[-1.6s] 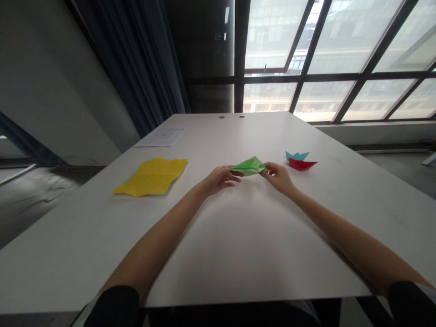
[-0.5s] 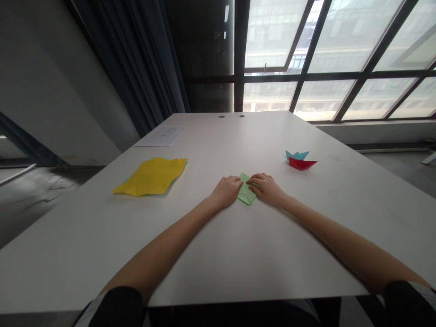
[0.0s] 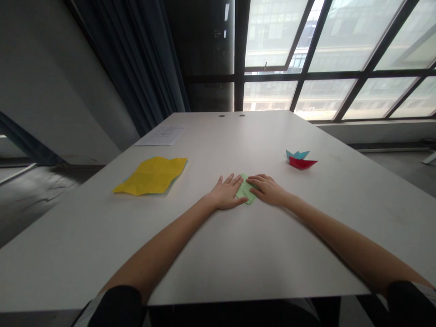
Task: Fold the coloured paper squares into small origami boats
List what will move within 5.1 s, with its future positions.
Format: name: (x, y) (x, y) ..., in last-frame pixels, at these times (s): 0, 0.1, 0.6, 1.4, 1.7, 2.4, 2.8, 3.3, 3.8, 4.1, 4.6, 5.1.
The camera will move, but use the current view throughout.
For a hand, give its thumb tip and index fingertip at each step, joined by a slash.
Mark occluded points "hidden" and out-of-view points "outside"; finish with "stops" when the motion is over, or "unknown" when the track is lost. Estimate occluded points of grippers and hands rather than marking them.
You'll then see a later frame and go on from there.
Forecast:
green folded paper: (246, 189) (246, 189) (247, 186) (247, 169) (251, 185) (247, 182) (249, 181) (249, 186) stops
left hand: (247, 199)/(245, 179) (249, 201)/(245, 179) (246, 198)/(243, 178) (238, 173)/(237, 172) (240, 178)/(243, 174) (241, 169)/(237, 168) (247, 172)/(245, 170) (249, 171)/(250, 170) (249, 171)/(249, 171) (251, 173)/(250, 174) stops
right hand: (251, 190)/(245, 181) (250, 193)/(245, 181) (253, 186)/(250, 174) (256, 176)/(263, 159) (257, 173)/(257, 160) (256, 175)/(252, 166) (256, 172)/(252, 169) (256, 170)/(254, 171) (254, 170)/(253, 172) (256, 170)/(253, 171) (256, 169)/(255, 170) (256, 168)/(252, 169)

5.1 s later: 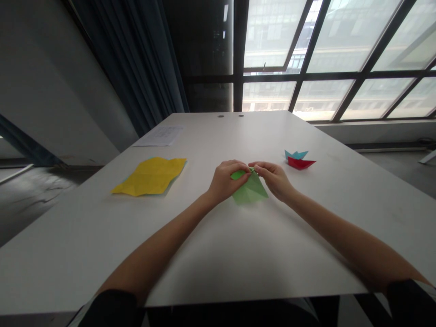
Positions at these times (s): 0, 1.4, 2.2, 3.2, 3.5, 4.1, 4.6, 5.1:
green folded paper: (249, 186) (248, 193) (245, 191) (250, 169) (250, 167) (247, 168) (250, 164) (245, 169)
left hand: (250, 174)/(251, 173) (248, 171)/(249, 170) (245, 166)/(244, 168) (238, 167)/(233, 167) (246, 181)/(243, 178) (240, 173)/(236, 166) (242, 172)/(231, 161) (232, 171)/(230, 166)
right hand: (254, 168)/(250, 170) (254, 172)/(252, 172) (250, 178)/(251, 166) (257, 169)/(258, 161) (259, 167)/(261, 159) (256, 173)/(258, 162) (259, 170)/(264, 162) (259, 171)/(260, 159)

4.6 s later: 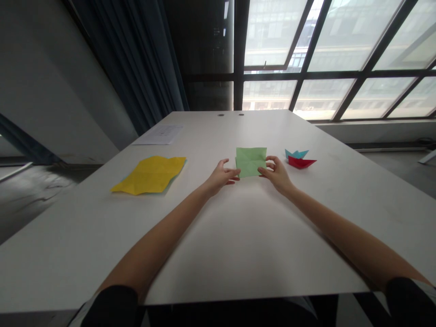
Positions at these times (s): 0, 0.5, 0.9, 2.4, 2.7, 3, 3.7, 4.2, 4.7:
green folded paper: (251, 163) (245, 168) (238, 173) (251, 181) (255, 180) (256, 185) (256, 183) (256, 180) (256, 184)
left hand: (242, 171)/(231, 160) (233, 170)/(230, 165) (229, 169)/(228, 165) (241, 165)/(247, 169) (248, 169)/(249, 171) (254, 177)/(252, 173) (256, 184)/(257, 177) (248, 175)/(251, 172) (253, 178)/(253, 178)
right hand: (259, 169)/(265, 161) (260, 169)/(261, 158) (254, 179)/(249, 178) (250, 195)/(252, 198) (249, 185)/(254, 194) (250, 197)/(250, 193) (253, 197)/(245, 188) (251, 196)/(254, 190) (248, 186)/(259, 195)

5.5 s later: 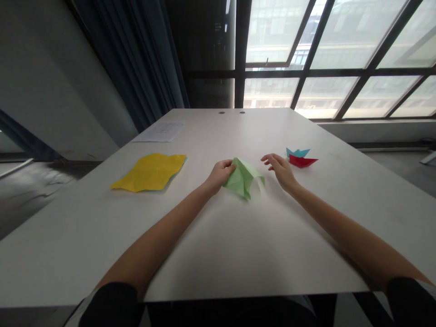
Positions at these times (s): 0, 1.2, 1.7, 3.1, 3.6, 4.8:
green folded paper: (243, 179) (244, 180) (250, 168) (244, 179) stops
left hand: (240, 165)/(241, 164) (239, 157)/(240, 164) (239, 163)/(236, 163) (231, 178)/(233, 178) (232, 177)/(233, 179) (229, 181)/(236, 182)
right hand: (268, 156)/(262, 161) (253, 180)/(253, 162) (257, 168)/(259, 160) (258, 178)/(255, 174) (260, 178)/(259, 176) (262, 181)/(253, 181)

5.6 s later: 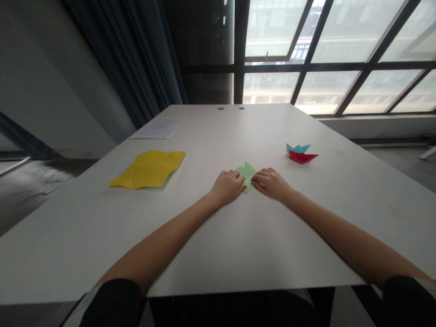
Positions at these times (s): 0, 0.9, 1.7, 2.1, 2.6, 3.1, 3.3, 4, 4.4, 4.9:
left hand: (246, 187)/(244, 181) (248, 190)/(243, 181) (235, 174)/(234, 173) (237, 173)/(239, 173) (235, 178)/(241, 171) (237, 185)/(244, 183) (236, 185)/(245, 185) (236, 187)/(243, 188) (239, 186)/(244, 187) (241, 187)/(249, 185)
right hand: (253, 182)/(253, 184) (255, 179)/(258, 180) (252, 185)/(249, 185) (252, 184)/(250, 181) (253, 183)/(247, 177) (253, 184)/(245, 178) (253, 184)/(245, 180) (253, 190)/(246, 190) (254, 192)/(247, 193) (256, 191)/(247, 194)

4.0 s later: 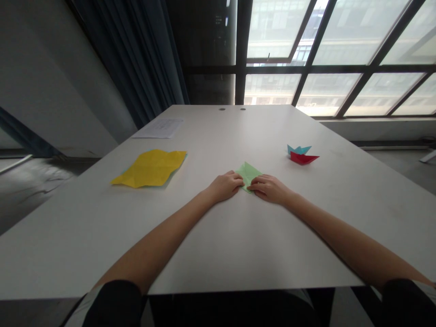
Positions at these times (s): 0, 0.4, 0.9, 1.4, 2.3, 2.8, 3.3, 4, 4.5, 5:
green folded paper: (247, 176) (248, 176) (248, 175) (245, 176) (244, 170) (248, 163) (247, 167) (244, 170) (245, 177) (246, 180)
left hand: (237, 187)/(245, 188) (241, 186)/(245, 187) (242, 187)/(250, 186) (225, 172)/(228, 173) (232, 173)/(230, 165) (234, 170)/(229, 163) (243, 170)/(250, 169) (240, 170)/(241, 167) (230, 177)/(235, 170) (230, 180)/(236, 181)
right hand: (255, 190)/(247, 190) (255, 192)/(248, 193) (257, 192)/(249, 194) (257, 191)/(247, 192) (257, 183)/(252, 181) (255, 174)/(261, 164) (251, 185)/(245, 175) (259, 172)/(259, 164) (260, 178)/(256, 169) (264, 178)/(255, 178)

